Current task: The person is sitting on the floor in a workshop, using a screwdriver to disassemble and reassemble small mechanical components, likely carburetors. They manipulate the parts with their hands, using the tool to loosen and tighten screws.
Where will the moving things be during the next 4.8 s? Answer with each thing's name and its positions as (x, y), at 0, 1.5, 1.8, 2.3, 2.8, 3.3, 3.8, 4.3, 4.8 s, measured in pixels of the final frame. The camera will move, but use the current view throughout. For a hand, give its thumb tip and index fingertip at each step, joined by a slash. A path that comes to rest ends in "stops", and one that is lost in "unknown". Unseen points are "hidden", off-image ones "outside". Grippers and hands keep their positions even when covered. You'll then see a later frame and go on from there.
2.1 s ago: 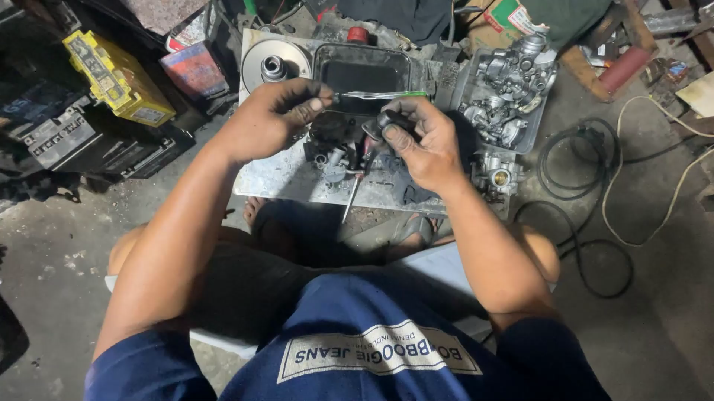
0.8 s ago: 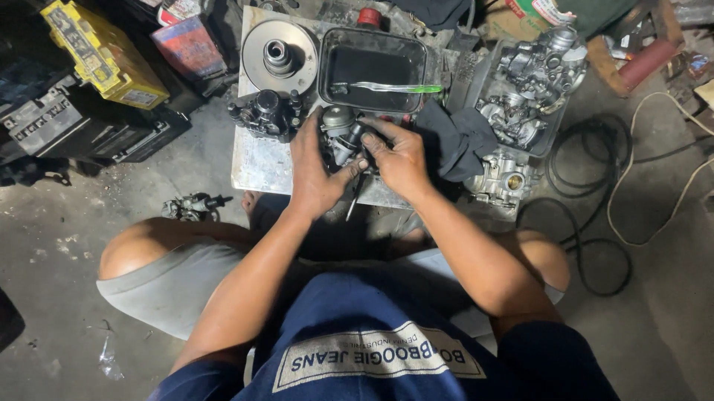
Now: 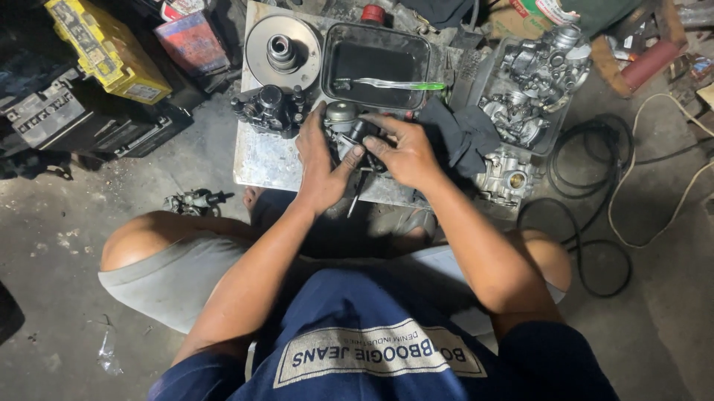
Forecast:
black cylindrical carburetor choke part: (360, 130) (361, 129) (363, 132) (363, 133) (362, 134) (362, 135) (359, 135) (360, 137) (350, 158)
left hand: (363, 147)/(321, 101) (365, 150)/(324, 105) (367, 149)/(325, 103) (370, 151)/(321, 101) (370, 149)/(321, 104) (365, 149)/(325, 108) (360, 146)/(325, 106) (368, 166)/(327, 104) (364, 173)/(316, 111)
right hand: (363, 138)/(361, 114) (366, 133)/(363, 114) (367, 135)/(364, 115) (364, 141)/(363, 121) (368, 140)/(368, 126) (363, 148)/(370, 132) (362, 147)/(368, 136) (364, 144)/(363, 124) (354, 164)/(350, 148)

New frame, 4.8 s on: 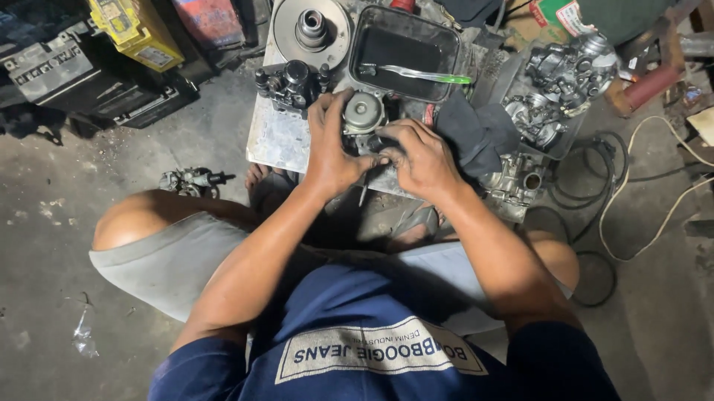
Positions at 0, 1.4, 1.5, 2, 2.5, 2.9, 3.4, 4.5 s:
carburetor with round metal cap: (364, 119) (362, 136) (362, 135) (363, 134) (365, 132) (370, 131) (363, 127) (370, 135)
black cylindrical carburetor choke part: (379, 143) (380, 157) (379, 157) (380, 156) (380, 154) (382, 155) (383, 147) (391, 150)
left hand: (389, 161)/(349, 91) (386, 174)/(357, 106) (386, 172)/(358, 105) (386, 169)/(362, 102) (383, 168)/(367, 101) (382, 167)/(371, 101) (375, 157)/(358, 99) (384, 159)/(360, 107)
right hand: (382, 149)/(380, 132) (379, 173)/(387, 152) (380, 173)/(383, 149) (382, 173)/(385, 150) (391, 166)/(391, 153) (412, 166)/(398, 154) (394, 147)/(389, 138) (395, 132)/(397, 143)

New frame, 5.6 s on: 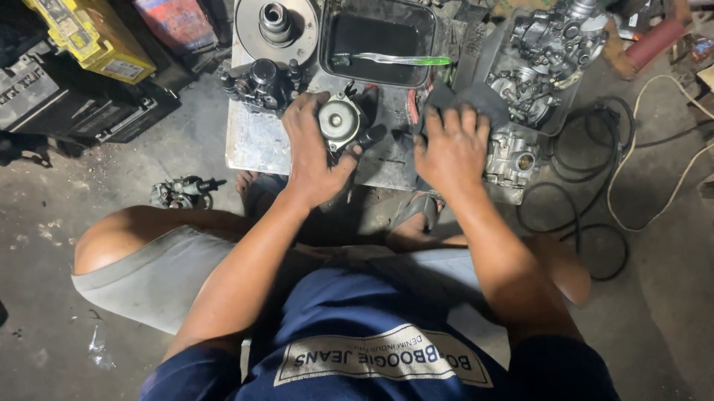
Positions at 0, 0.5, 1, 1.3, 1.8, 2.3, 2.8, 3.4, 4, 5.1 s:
carburetor with round metal cap: (340, 123) (340, 120) (342, 119) (346, 119) (345, 119) (348, 119) (350, 119) (352, 119) (353, 120) (326, 118)
dark grey rag: (463, 114) (447, 143) (396, 177) stops
black cylindrical carburetor choke part: (373, 136) (373, 132) (375, 132) (378, 131) (377, 131) (375, 133) (381, 128) (383, 128) (381, 129) (363, 124)
right hand: (419, 143)/(429, 111) (419, 120)/(428, 111) (423, 111)/(425, 98) (423, 112)/(426, 103) (425, 110)/(430, 100) (384, 136)/(386, 130) (365, 146)/(366, 141) (369, 143)/(374, 144) (366, 144)/(372, 143) (382, 140)/(394, 113)

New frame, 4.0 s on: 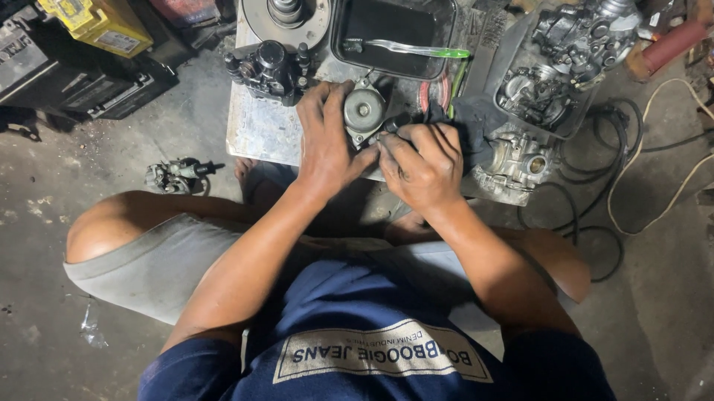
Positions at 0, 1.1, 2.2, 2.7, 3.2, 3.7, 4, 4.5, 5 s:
carburetor with round metal cap: (365, 113) (337, 109) (328, 112) (335, 115) (339, 116) (346, 119) (346, 119) (350, 121) (362, 123)
red and black screwdriver: (386, 89) (386, 89) (429, 104) (432, 123) (446, 102) (460, 113) (456, 112) (448, 112) (436, 112)
black cylindrical carburetor choke part: (394, 124) (374, 118) (367, 117) (372, 122) (376, 125) hidden hidden hidden hidden
left hand: (378, 145)/(347, 87) (361, 142)/(320, 86) (361, 137)/(309, 85) (357, 147)/(317, 90) (360, 149)/(322, 93) (379, 153)/(331, 94) (376, 147)/(330, 91) (385, 156)/(335, 93) (386, 152)/(346, 93)
right hand: (380, 142)/(385, 140) (393, 135)/(407, 107) (418, 133)/(459, 75) (413, 131)/(451, 105) (431, 109)/(452, 90) (444, 122)/(463, 91) (437, 125)/(453, 93) (408, 127)/(426, 102) (399, 130)/(518, 87)

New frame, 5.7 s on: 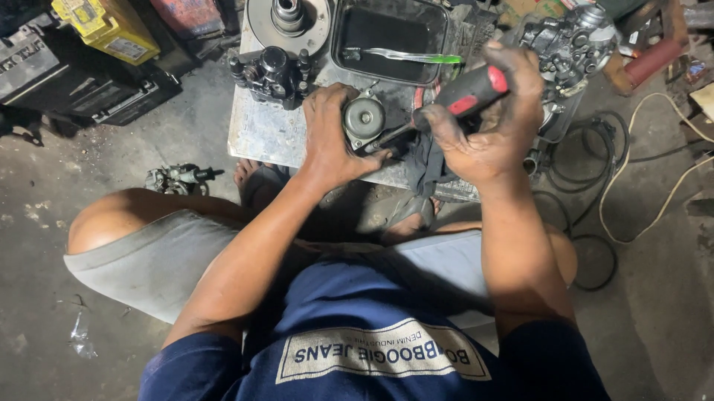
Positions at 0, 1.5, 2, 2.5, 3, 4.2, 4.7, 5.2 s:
right hand: (430, 110)/(493, 52) (441, 105)/(485, 44) (435, 100)/(482, 45) (434, 97)/(485, 37) (445, 90)/(479, 34) (431, 92)/(484, 43) (436, 89)/(488, 40) (447, 93)/(484, 32)

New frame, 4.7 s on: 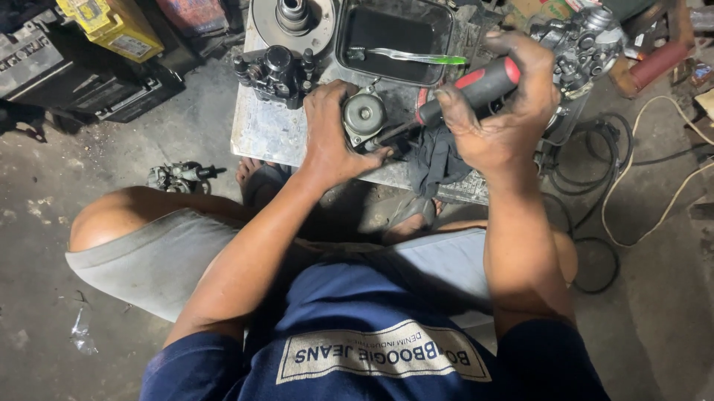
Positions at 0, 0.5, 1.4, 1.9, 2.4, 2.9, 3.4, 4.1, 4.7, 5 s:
red and black screwdriver: (453, 100) (452, 97) (456, 98) (462, 86) (461, 84) (460, 81) stops
right hand: (443, 90)/(495, 42) (454, 94)/(492, 33) (467, 87)/(504, 30) (469, 82)/(523, 16) (471, 73)/(521, 9) (475, 68)/(518, 6) (485, 70)/(520, 6) (474, 64)/(514, 9) (463, 70)/(515, 13) (483, 65)/outside

